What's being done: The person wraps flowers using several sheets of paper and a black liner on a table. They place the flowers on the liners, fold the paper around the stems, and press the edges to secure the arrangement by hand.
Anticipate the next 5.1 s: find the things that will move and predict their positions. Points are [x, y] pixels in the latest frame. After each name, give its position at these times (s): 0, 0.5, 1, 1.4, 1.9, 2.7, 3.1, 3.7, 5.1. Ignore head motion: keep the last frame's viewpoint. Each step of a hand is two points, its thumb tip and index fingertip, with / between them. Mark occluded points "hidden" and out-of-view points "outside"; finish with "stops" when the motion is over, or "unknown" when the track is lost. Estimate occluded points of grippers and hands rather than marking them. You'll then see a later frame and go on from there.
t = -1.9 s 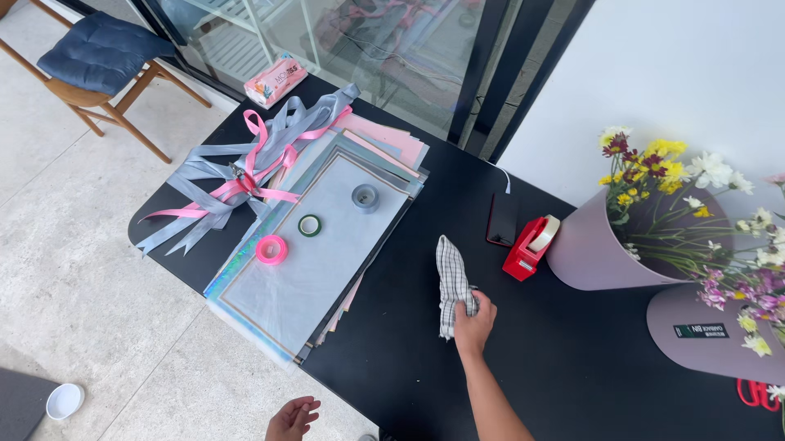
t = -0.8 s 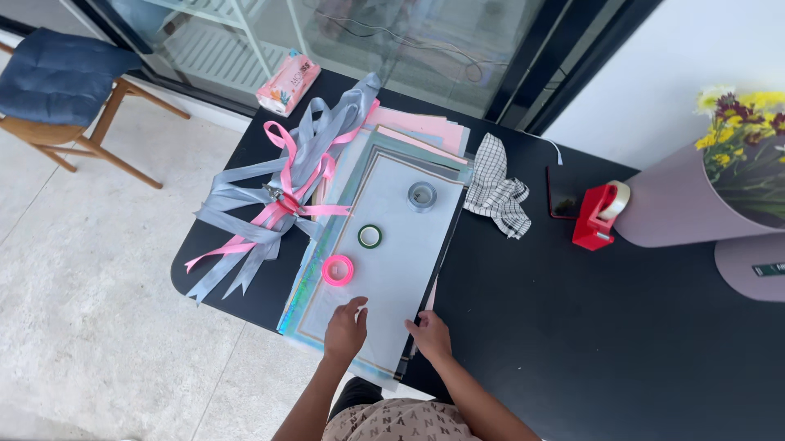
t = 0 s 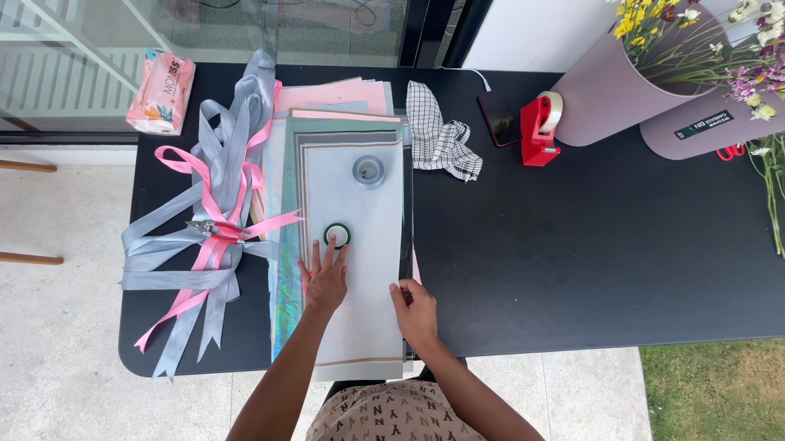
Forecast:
translucent white wrapping sheet with gold border: [355, 251] [394, 267] [460, 285] [455, 284] [513, 274] [519, 314] [533, 313] [547, 299] [633, 301]
grey ribbon roll: [368, 172] [368, 172] [368, 172] [409, 191] [361, 175] stops
left hand: [343, 268]/[346, 248] [344, 265]/[345, 244] [348, 265]/[348, 240] [419, 218]/[419, 195] [366, 194]/[361, 177] [464, 348]/[449, 364] [478, 321]/[462, 315] [500, 308]/[478, 297] [634, 334]/[626, 333]
right hand: [395, 288]/[394, 292] [432, 273]/[432, 273] [523, 266]/[522, 258] [491, 272]/[486, 262] [608, 327]/[606, 331] [583, 367]/[578, 366] [595, 363]/[589, 361] [605, 352]/[602, 351] [614, 342]/[612, 318]

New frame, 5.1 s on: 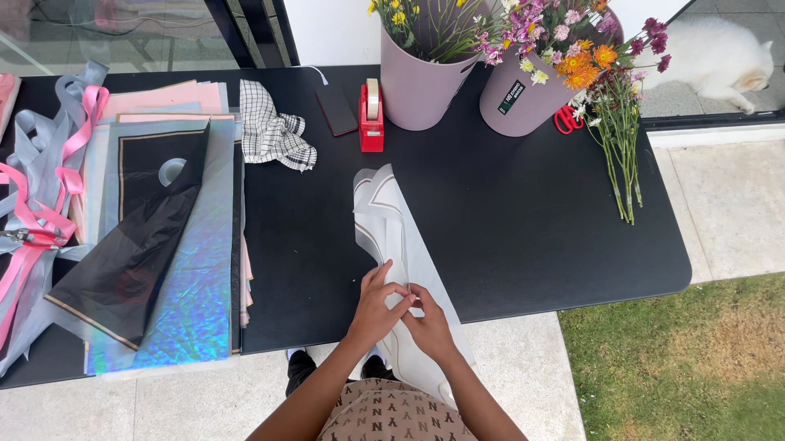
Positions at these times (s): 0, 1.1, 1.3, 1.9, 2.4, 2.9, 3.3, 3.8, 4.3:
translucent white wrapping sheet with gold border: [402, 263] [469, 285] [465, 278] [433, 273] [432, 274] [433, 260] [428, 258] [423, 254] [430, 252]
left hand: [412, 298]/[410, 298] [414, 185]/[453, 180] [440, 164]/[471, 162] [381, 194]/[396, 183] [370, 208]/[380, 202] [394, 240]/[392, 214] [382, 262]/[376, 233] [383, 262]/[377, 232] [390, 318]/[378, 271]
right hand: [401, 309]/[408, 287] [535, 356]/[536, 351] [506, 358]/[508, 356] [495, 363]/[494, 359] [517, 347]/[522, 346] [438, 294]/[455, 272] [440, 293]/[459, 272] [444, 309]/[466, 285] [455, 309]/[480, 285]

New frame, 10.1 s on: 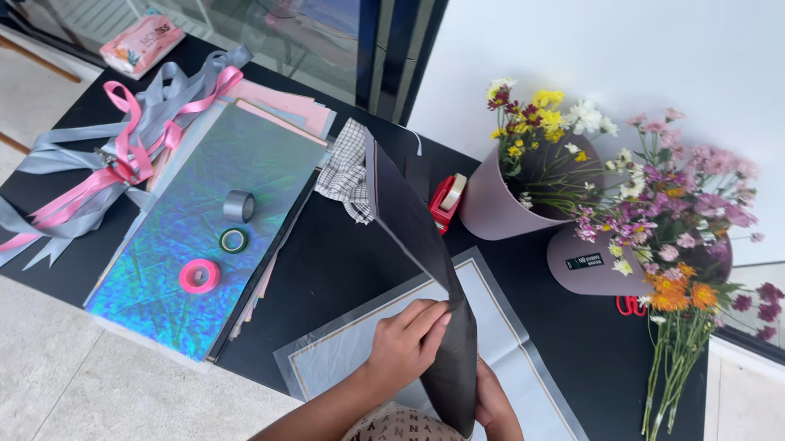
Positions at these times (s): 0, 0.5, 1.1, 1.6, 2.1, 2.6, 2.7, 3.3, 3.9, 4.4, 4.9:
black liner sheet with gold border: [435, 282] [440, 299] [436, 358] [426, 359] [430, 361] [429, 361] [428, 360] [430, 335] [440, 337] [441, 337] [442, 345]
left hand: [443, 314]/[447, 308] [426, 385]/[417, 379] [398, 359]/[403, 320] [387, 375]/[384, 331] [386, 378]/[383, 333] [384, 385]/[379, 339] [384, 384]/[380, 338] [386, 360]/[385, 317] [390, 386]/[400, 352] [389, 380]/[402, 351] [389, 398]/[403, 356]
right hand: [467, 345]/[447, 345] [515, 351]/[524, 335] [501, 340]/[511, 325] [469, 386]/[489, 370] [480, 401]/[502, 386] [479, 408]/[500, 391] [479, 408]/[500, 391] [479, 396]/[499, 373] [463, 410]/[479, 387] [469, 415]/[482, 388] [464, 421]/[479, 392]

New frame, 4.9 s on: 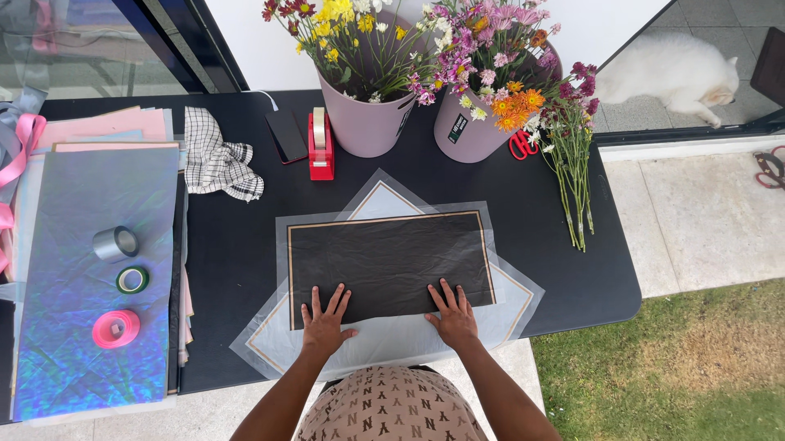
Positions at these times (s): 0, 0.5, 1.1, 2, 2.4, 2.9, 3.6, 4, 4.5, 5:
small bunch of mixed flowers: [569, 165] [569, 165] [569, 165] [569, 165] [575, 144] [575, 141] [602, 200] [478, 225] [404, 232] [395, 231]
left hand: [355, 333]/[350, 293] [354, 335]/[349, 296] [360, 319]/[349, 297] [398, 303]/[401, 280] [398, 305]/[400, 281] [397, 306]/[399, 282] [398, 303]/[401, 280] [400, 300]/[402, 278] [396, 298]/[388, 273] [375, 294]/[377, 275]
right hand: [427, 315]/[429, 287] [425, 322]/[429, 295] [437, 318]/[433, 295] [561, 217]/[590, 206] [565, 206]/[591, 197] [570, 197]/[577, 208] [566, 263]/[562, 272] [466, 297]/[471, 310] [399, 303]/[406, 313] [395, 303]/[402, 312]

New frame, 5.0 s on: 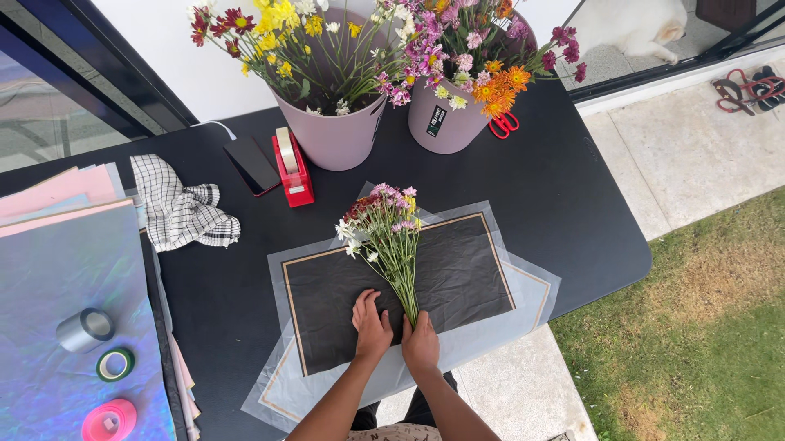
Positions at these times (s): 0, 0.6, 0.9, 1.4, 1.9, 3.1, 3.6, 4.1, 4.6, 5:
translucent white wrapping sheet with gold border: [448, 343] [448, 343] [448, 343] [448, 343] [404, 363] [418, 363] [418, 359] [424, 356] [429, 356] [423, 339]
left hand: [384, 314]/[380, 294] [385, 312]/[379, 293] [387, 315]/[380, 297] [381, 321]/[378, 304] outside/[294, 440] outside/[342, 430] [355, 437]/[364, 437] [382, 439]/[383, 433] [350, 405]/[360, 411] [395, 394]/[357, 389]
right hand: [406, 318]/[415, 325] [396, 322]/[412, 319] [409, 327]/[420, 312] [490, 341]/[493, 342] [509, 352]/[524, 335] [518, 358]/[518, 351] [515, 357]/[514, 354] [530, 361]/[521, 359] [514, 327]/[510, 327] [488, 304]/[489, 303]

